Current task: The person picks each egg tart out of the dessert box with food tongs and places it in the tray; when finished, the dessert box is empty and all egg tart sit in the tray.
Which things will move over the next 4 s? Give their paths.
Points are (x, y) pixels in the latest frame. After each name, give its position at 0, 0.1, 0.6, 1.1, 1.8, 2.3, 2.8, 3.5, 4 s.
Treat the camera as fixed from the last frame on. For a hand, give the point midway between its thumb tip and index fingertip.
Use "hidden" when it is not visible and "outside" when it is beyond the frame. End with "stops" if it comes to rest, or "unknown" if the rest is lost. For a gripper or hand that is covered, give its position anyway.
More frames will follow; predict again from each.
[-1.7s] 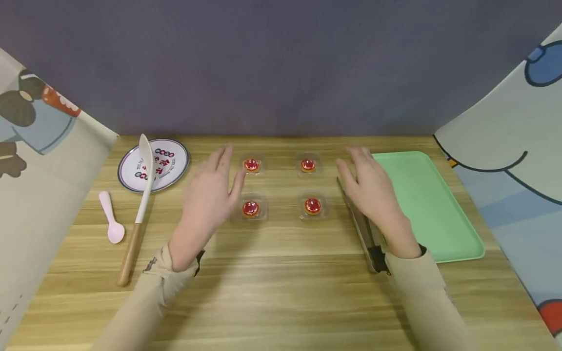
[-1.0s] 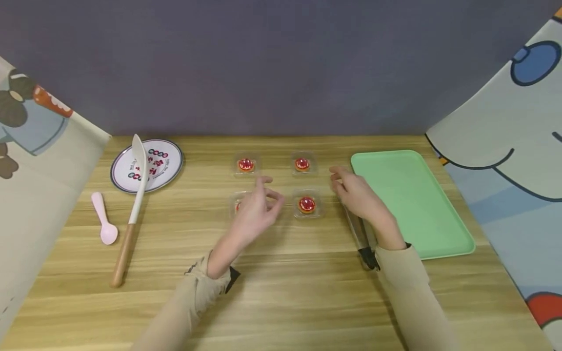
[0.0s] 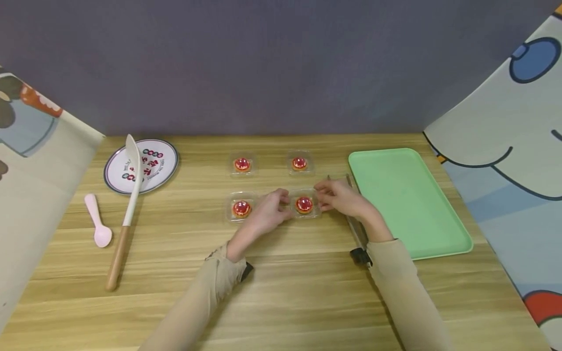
clear plastic dessert box lid: (304, 203) (304, 203) (304, 202) (305, 201) (305, 200) (304, 182) (290, 200) (309, 237) (329, 240)
left hand: (294, 204) (294, 205) (294, 205) (295, 203) (295, 201) (289, 189) (275, 202) (295, 233) (314, 236)
right hand: (319, 192) (319, 192) (318, 193) (320, 192) (321, 190) (323, 175) (307, 198) (322, 225) (341, 228)

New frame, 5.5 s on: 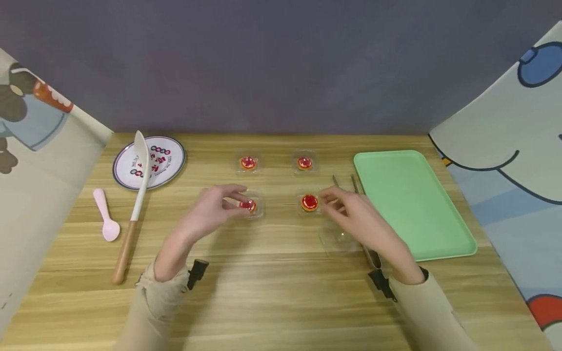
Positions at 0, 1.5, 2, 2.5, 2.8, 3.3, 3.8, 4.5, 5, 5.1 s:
left hand: (251, 201) (235, 205) stops
right hand: (322, 202) (264, 193) (263, 196) stops

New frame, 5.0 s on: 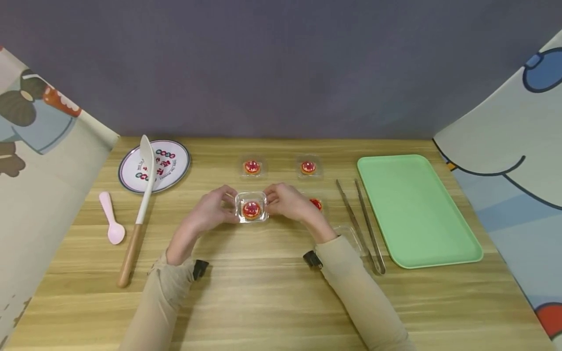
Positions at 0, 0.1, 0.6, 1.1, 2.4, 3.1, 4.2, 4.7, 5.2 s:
clear plastic dessert box lid: (251, 207) (251, 207) (251, 207) (250, 206) (250, 204) (232, 196) (205, 196) (203, 203) (199, 204)
left hand: (240, 210) (240, 210) (240, 208) (240, 208) (239, 205) (216, 196) (187, 197) (184, 202) (182, 204)
right hand: (266, 204) (265, 204) (264, 203) (264, 203) (264, 197) (246, 189) (219, 190) (216, 192) (213, 193)

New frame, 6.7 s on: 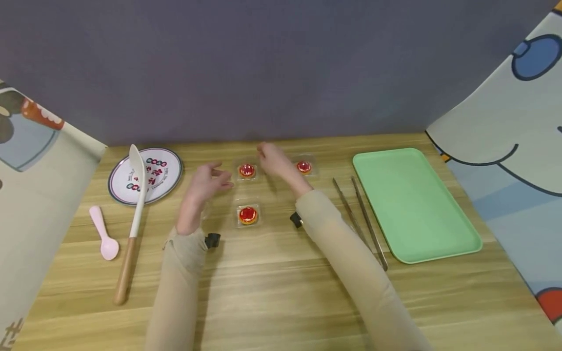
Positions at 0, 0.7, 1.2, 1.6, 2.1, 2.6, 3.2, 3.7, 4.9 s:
clear plastic dessert box lid: (247, 170) (247, 171) (246, 171) (246, 170) (245, 170) (247, 169) (243, 165) (223, 158) (206, 169)
left hand: (226, 168) (235, 174) (235, 176) (236, 176) (236, 173) (236, 172) (233, 172) (209, 167) (190, 169)
right hand: (259, 150) (261, 162) (260, 164) (260, 168) (260, 166) (262, 167) (258, 157) (238, 156) (221, 162)

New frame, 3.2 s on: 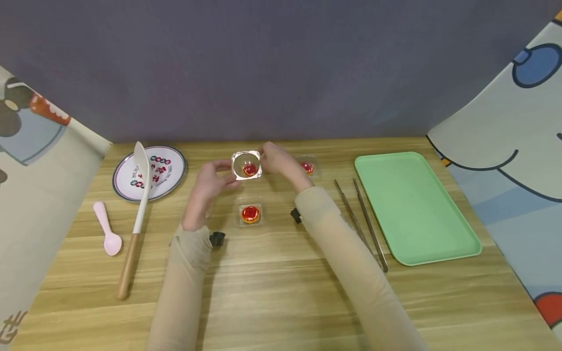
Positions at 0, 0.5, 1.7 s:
clear plastic dessert box lid: (247, 165) (227, 157) (210, 167)
left hand: (237, 171) (214, 165) (194, 167)
right hand: (262, 157) (242, 155) (225, 161)

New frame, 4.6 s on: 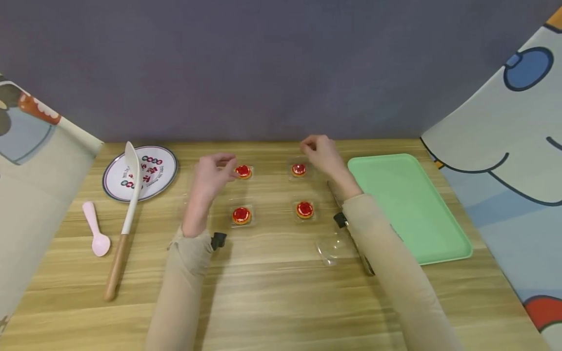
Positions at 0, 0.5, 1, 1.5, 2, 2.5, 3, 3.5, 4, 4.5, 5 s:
clear plastic dessert box lid: (299, 169) (299, 169) (299, 169) (294, 172) (293, 174) (293, 172) (292, 170) (291, 170) (295, 162) (291, 153) (309, 154)
left hand: (237, 159) (268, 167) (283, 174) (284, 176) (282, 176) (284, 178) (283, 176) (282, 174) (282, 162) (277, 146) (299, 157)
right hand: (304, 144) (314, 155) (313, 163) (309, 167) (308, 170) (307, 170) (307, 167) (308, 163) (310, 153) (311, 140) (326, 148)

